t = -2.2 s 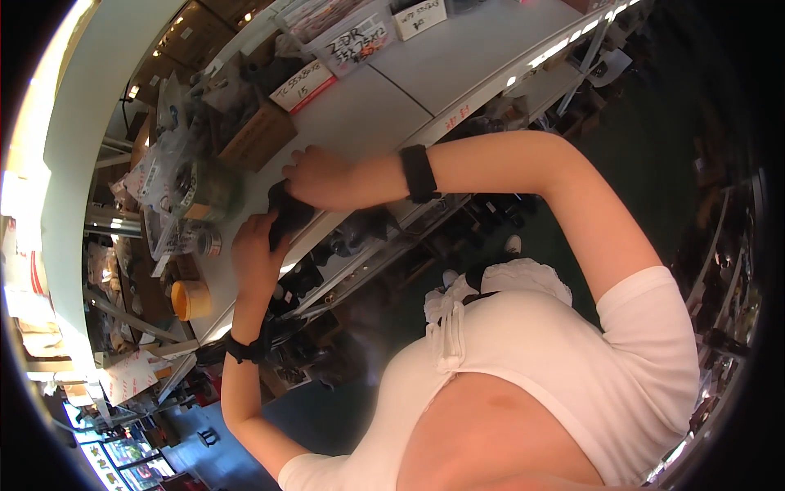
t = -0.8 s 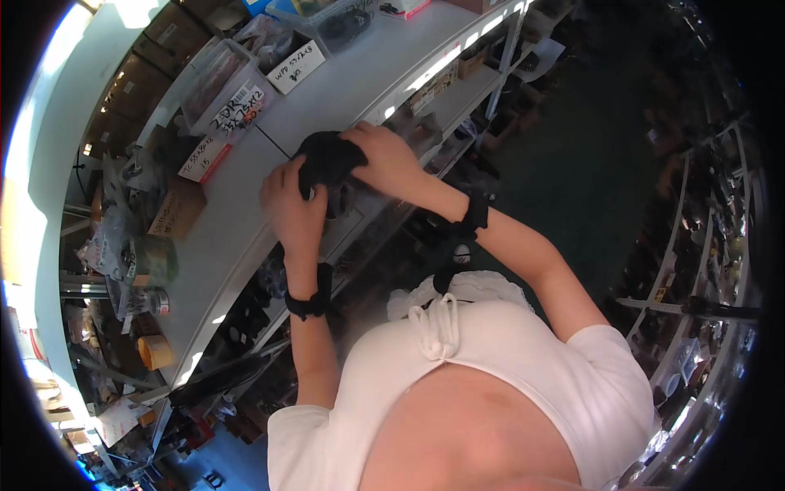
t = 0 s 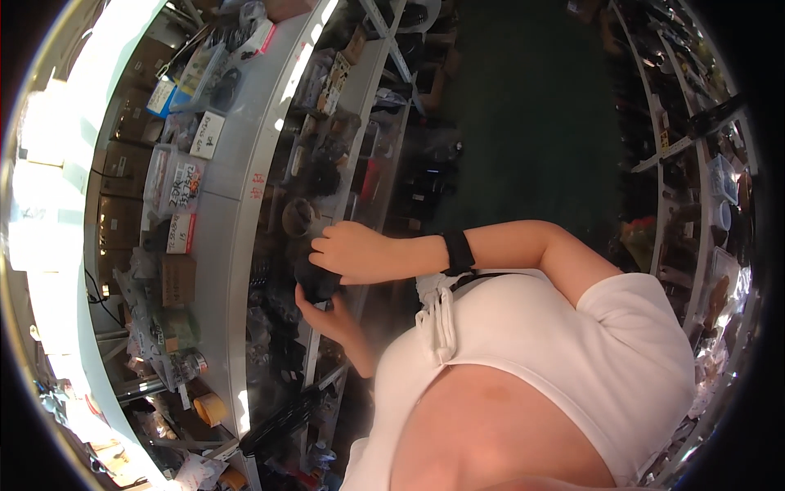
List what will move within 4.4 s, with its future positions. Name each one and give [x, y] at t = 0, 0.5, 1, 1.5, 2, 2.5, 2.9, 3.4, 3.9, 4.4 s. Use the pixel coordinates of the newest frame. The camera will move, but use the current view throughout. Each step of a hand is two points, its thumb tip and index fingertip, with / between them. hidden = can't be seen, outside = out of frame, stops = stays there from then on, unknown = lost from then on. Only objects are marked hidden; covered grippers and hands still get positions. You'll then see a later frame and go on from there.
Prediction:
dark gray cleaning cloth: [318, 280] [549, 157] [529, 89] [441, 14] outside outside outside outside outside outside
left hand: [326, 292]/[297, 287] [529, 172]/[537, 137] [506, 106]/[511, 71] [422, 30]/[420, 8] outside outside outside outside outside outside
right hand: [345, 280]/[326, 263] [557, 182]/[567, 148] [545, 112]/[548, 81] [468, 32]/[455, 4] outside outside outside outside outside outside

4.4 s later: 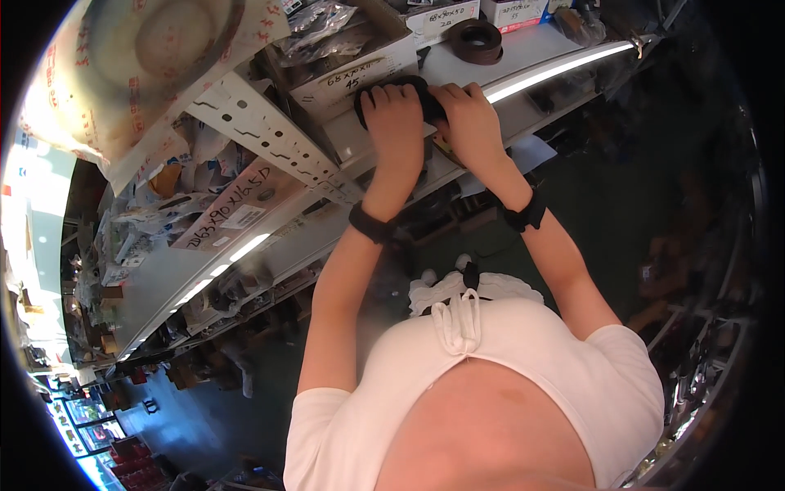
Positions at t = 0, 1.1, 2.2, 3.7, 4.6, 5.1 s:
dark gray cleaning cloth: [415, 96] [413, 229] [628, 271] [711, 216] [711, 167] [712, 143]
left hand: [399, 108]/[398, 91] [391, 233]/[398, 214] [610, 261]/[632, 252] [704, 208]/[713, 206] [706, 161]/[709, 160] [706, 139]/[706, 137]
right hand: [446, 114]/[432, 92] [429, 248]/[427, 220] [625, 293]/[635, 284] [713, 225]/[712, 227] [716, 176]/[715, 178] [716, 144]/[716, 144]

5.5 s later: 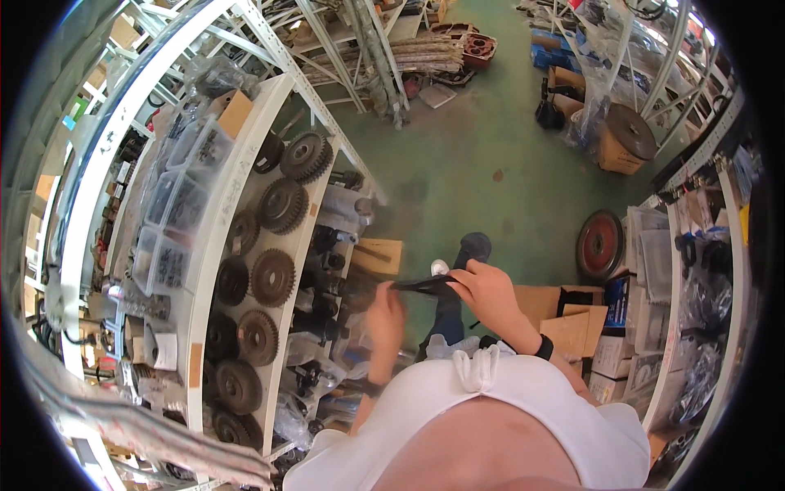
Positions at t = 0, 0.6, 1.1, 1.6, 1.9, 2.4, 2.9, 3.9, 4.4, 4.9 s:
dark gray cleaning cloth: [428, 287] [362, 154] [308, 93] [268, 89] [288, 100] [286, 90] [250, 68] [210, 98] [191, 118] [175, 149]
left hand: [395, 294]/[391, 285] [348, 180]/[337, 168] [302, 101]/[271, 129] [262, 91]/[240, 100] [286, 97]/[265, 120] [287, 79]/[267, 97] [262, 70]/[246, 73] [216, 100]/[203, 101] [203, 122]/[191, 127] [181, 159]/[177, 161]
right hand: [454, 286]/[456, 278] [404, 155]/[393, 143] [351, 86]/[325, 64] [303, 89]/[280, 80] [314, 92]/[290, 95] [305, 84]/[299, 94] [262, 61]/[257, 62] [214, 91]/[210, 93] [192, 109]/[187, 109] [171, 140]/[167, 142]

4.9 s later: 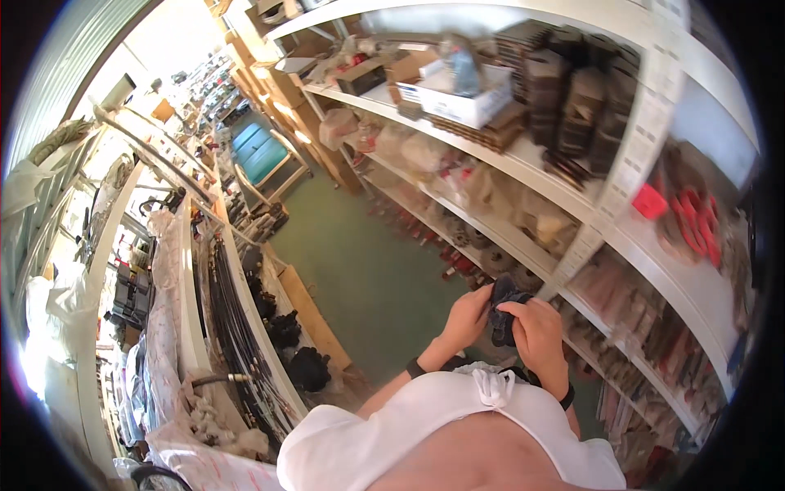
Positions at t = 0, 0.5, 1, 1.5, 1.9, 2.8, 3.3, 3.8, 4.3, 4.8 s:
dark gray cleaning cloth: [505, 307] [377, 249] [290, 193] [258, 175] [247, 172] [209, 143] [194, 161] [196, 160] [197, 157] [194, 169]
left hand: [487, 308]/[495, 289] [357, 260]/[350, 248] [267, 208]/[265, 198] [243, 206]/[241, 197] [233, 195]/[230, 192] [207, 157]/[201, 156] [198, 168]/[192, 168] [196, 161]/[192, 160] [198, 157]/[194, 157] [196, 170]/[191, 172]
right hand: [516, 319]/[504, 309] [402, 228]/[395, 222] [311, 159]/[300, 155] [272, 161]/[265, 159] [257, 155]/[251, 152] [217, 137]/[209, 129] [194, 160]/[188, 152] [194, 158]/[191, 158] [194, 153]/[193, 154] [192, 169]/[189, 170]

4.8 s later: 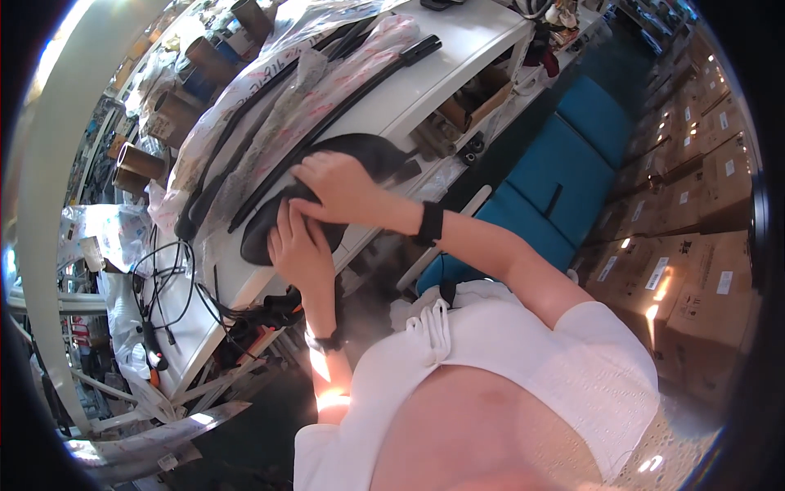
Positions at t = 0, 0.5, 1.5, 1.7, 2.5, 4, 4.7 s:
dark gray cleaning cloth: [316, 196] [376, 116] [313, 197] [347, 156] [313, 199] [319, 190] [279, 247]
left hand: [308, 220]/[292, 203] [383, 124]/[367, 105] [321, 219]/[298, 194] [365, 176]/[343, 143] [313, 219]/[302, 200] [323, 183]/[305, 171] [276, 262]/[253, 251]
right hand: [299, 204]/[301, 172] [372, 100]/[370, 87] [305, 198]/[302, 167] [348, 143]/[348, 116] [311, 204]/[310, 170] [307, 164]/[310, 158] [256, 256]/[243, 226]

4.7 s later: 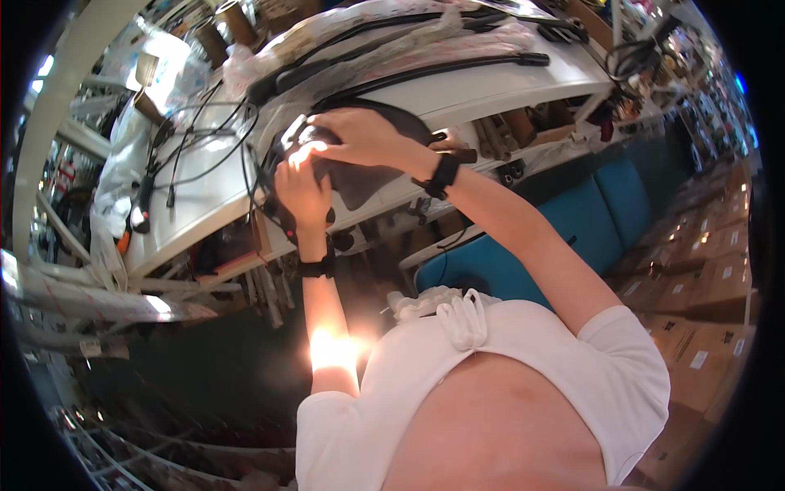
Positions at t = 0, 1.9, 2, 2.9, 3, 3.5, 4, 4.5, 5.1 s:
dark gray cleaning cloth: [337, 157] [423, 115] [432, 111] [523, 97] [503, 101] [396, 131] [472, 99] [411, 117] [316, 160]
left hand: [324, 172]/[311, 149] [429, 126]/[419, 106] [442, 120]/[432, 102] [526, 109]/[529, 85] [509, 116]/[511, 90] [397, 149]/[393, 122] [481, 94]/[471, 79] [406, 130]/[403, 106] [323, 167]/[293, 152]
right hand: [315, 152]/[312, 122] [438, 116]/[444, 88] [450, 110]/[457, 85] [538, 87]/[543, 85] [523, 91]/[525, 83] [403, 143]/[415, 107] [478, 78]/[489, 67] [411, 117]/[420, 83] [305, 187]/[305, 137]

